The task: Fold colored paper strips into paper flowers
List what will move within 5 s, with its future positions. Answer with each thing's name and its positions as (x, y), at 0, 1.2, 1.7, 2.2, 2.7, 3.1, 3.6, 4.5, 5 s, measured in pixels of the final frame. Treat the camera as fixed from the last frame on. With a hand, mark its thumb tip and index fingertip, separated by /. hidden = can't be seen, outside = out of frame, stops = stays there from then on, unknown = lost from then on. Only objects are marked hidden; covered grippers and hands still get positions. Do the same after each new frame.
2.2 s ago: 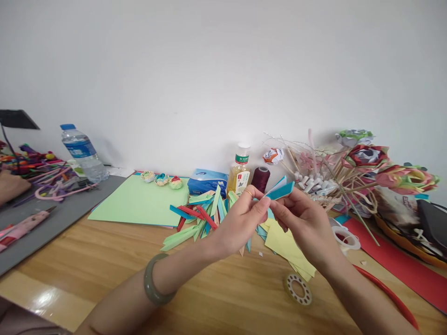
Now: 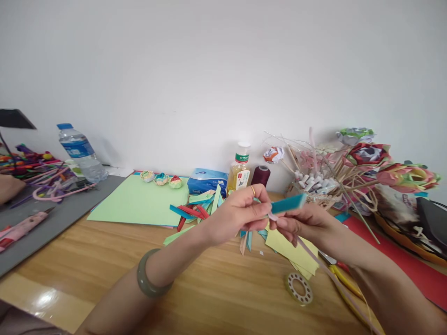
blue and white folded paper strip bundle: (274, 211) (278, 213) (284, 216) (289, 225) (308, 266) (295, 239) (283, 216) (268, 218) (276, 229)
long thin pink strip: (326, 270) hidden hidden hidden hidden (399, 220) (285, 223) (367, 285) (350, 249)
left hand: (275, 205)/(262, 209) (282, 209)/(273, 216) (289, 209)/(278, 215) (293, 216)/(277, 221) (301, 261)/(296, 258) (285, 234)/(281, 239) (283, 218)/(279, 233) (276, 209)/(264, 226) (282, 244)/(280, 240)
right hand: (274, 219)/(279, 238) (283, 224)/(283, 243) (291, 232)/(287, 246) (301, 246)/(292, 255) (305, 239)/(313, 259) (310, 238)/(295, 244) (294, 229)/(296, 247) (352, 289)/(346, 277) (426, 310)/(403, 295)

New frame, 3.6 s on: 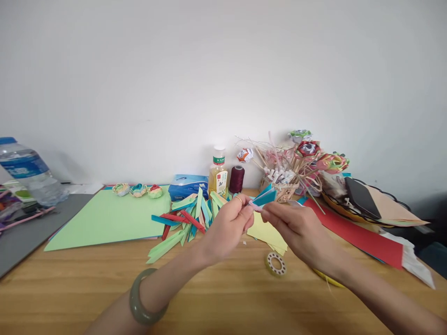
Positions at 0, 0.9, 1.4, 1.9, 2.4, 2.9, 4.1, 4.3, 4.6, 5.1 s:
blue and white folded paper strip bundle: (255, 203) (245, 208) (252, 216) (260, 213) (252, 203) (261, 210) (267, 223) (257, 216) (252, 215) (249, 206)
long thin pink strip: (257, 208) (308, 241) (295, 219) (325, 226) (322, 208) (322, 212) (283, 215) stops
scissors with red and yellow handles: (323, 274) (323, 274) (323, 274) (327, 250) (336, 256) (324, 247) (297, 244) (308, 240) (304, 235) (312, 225)
left hand: (255, 204)/(253, 217) (250, 199)/(243, 216) (258, 228)/(257, 225) (267, 220)/(266, 218) (253, 209)/(255, 208) (264, 217)/(263, 216) (272, 229)/(270, 226) (263, 224)/(263, 216) (257, 210)/(264, 219) (256, 206)/(253, 220)
right hand: (264, 212)/(267, 227) (312, 253)/(307, 246) (354, 254)/(342, 248) (330, 256)/(331, 256) (312, 254)/(320, 244) (309, 244)/(319, 235) (289, 243)/(300, 246) (294, 238)/(309, 246) (297, 237)/(309, 240) (307, 225)/(316, 229)

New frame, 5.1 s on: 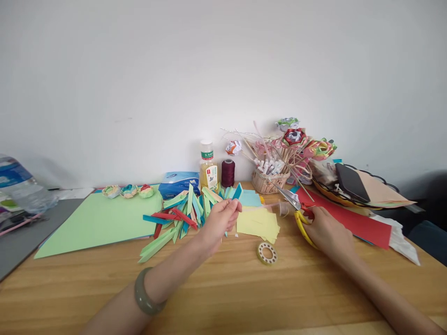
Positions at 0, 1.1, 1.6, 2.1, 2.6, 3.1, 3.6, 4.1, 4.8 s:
blue and white folded paper strip bundle: (235, 198) (237, 203) (221, 195) (217, 191) (219, 203) (219, 207) (217, 209) (226, 201) (219, 189)
scissors with red and yellow handles: (302, 212) (313, 224) stops
left hand: (242, 197)/(239, 212) (240, 202)/(244, 201) (225, 199)/(224, 188) (222, 192)/(220, 185) (226, 197)/(228, 204) (222, 209)/(227, 205) (219, 210)/(224, 205) (232, 207)/(232, 204) (226, 196)/(224, 190)
right hand: (297, 212)/(306, 215) (307, 214)/(306, 209) (225, 212)/(219, 173) (224, 203)/(218, 171) (220, 191)/(214, 185) (219, 194)/(219, 200) (216, 195)/(217, 201) (229, 188)/(225, 176) (232, 186)/(230, 185)

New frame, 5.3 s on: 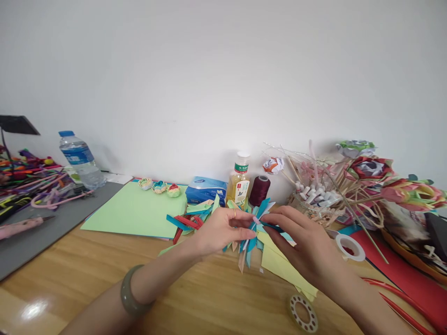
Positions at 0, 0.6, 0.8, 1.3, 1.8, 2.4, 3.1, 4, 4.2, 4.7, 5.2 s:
blue and white folded paper strip bundle: (256, 221) (253, 224) (254, 225) (254, 225) (254, 223) (250, 222) (252, 221) (254, 230) (254, 232) (253, 236) (253, 228)
left hand: (260, 239)/(263, 226) (261, 238)/(256, 223) (262, 240)/(256, 226) (266, 240)/(254, 227) (259, 231)/(256, 213) (248, 228)/(261, 213) (251, 222)/(257, 212) (261, 231)/(258, 221) (262, 234)/(257, 222) (254, 237)/(250, 228) (260, 224)/(261, 231)
right hand: (270, 226)/(260, 225) (253, 241)/(258, 225) (263, 236)/(259, 225) (265, 225)/(257, 224) (261, 225)/(259, 225) (260, 229)/(257, 218) (261, 227)/(262, 229) (263, 226)/(259, 235) (265, 228)/(258, 235) (258, 236)/(254, 245) (266, 227)/(256, 231)

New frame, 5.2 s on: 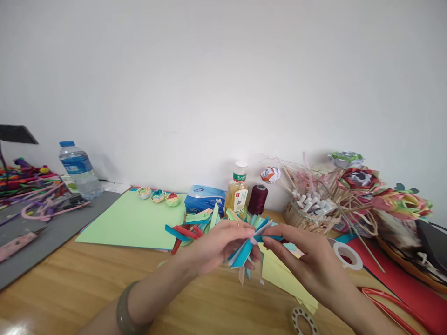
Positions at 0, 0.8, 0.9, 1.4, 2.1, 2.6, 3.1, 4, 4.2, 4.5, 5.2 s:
blue and white folded paper strip bundle: (252, 239) (253, 239) (253, 239) (255, 234) (252, 238) (253, 240) (251, 242) (253, 249) (254, 245) (256, 244) (261, 242)
left hand: (259, 235)/(260, 242) (262, 249)/(257, 233) (262, 250)/(257, 233) (263, 248)/(257, 215) (256, 266)/(262, 211) (249, 248)/(256, 234) (246, 248)/(251, 241) (245, 248)/(250, 250) (249, 252)/(253, 241) (250, 255)/(252, 243) (254, 244)/(247, 242)
right hand: (265, 239)/(255, 243) (254, 252)/(257, 241) (259, 248)/(257, 242) (266, 238)/(258, 239) (261, 240)/(260, 241) (258, 243)/(261, 249) (258, 242)/(260, 249) (261, 245)/(261, 251) (263, 243)/(262, 250) (263, 242)/(261, 248) (274, 240)/(268, 243)

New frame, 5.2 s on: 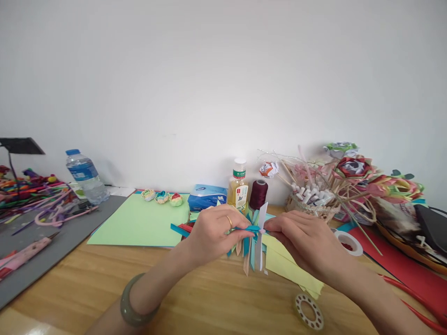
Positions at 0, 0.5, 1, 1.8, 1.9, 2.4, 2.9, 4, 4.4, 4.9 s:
blue and white folded paper strip bundle: (261, 232) (256, 231) (256, 234) (262, 206) (259, 209) (254, 292) (251, 298) stops
long thin pink strip: hidden hidden hidden hidden hidden (324, 249) (324, 249) (324, 249) (325, 249) (347, 237)
white tape roll: (348, 244) (348, 244) (348, 244) (348, 244) (348, 244) (348, 244) (348, 244) (352, 238) (343, 234) (343, 234)
left hand: (255, 233)/(248, 232) (247, 229)/(247, 234) (248, 234)/(247, 239) (237, 203)/(235, 205) (250, 212)/(247, 213) (243, 282)/(244, 292) (243, 291)/(243, 303) (238, 293)/(241, 297) stops
right hand: (274, 228)/(269, 233) (259, 233)/(260, 233) (267, 234)/(258, 240) (276, 217)/(268, 210) (272, 219)/(265, 212) (360, 263)/(353, 256) (384, 305)/(379, 311) (350, 242)/(342, 236) (340, 260)/(329, 249) (329, 234)/(323, 238)

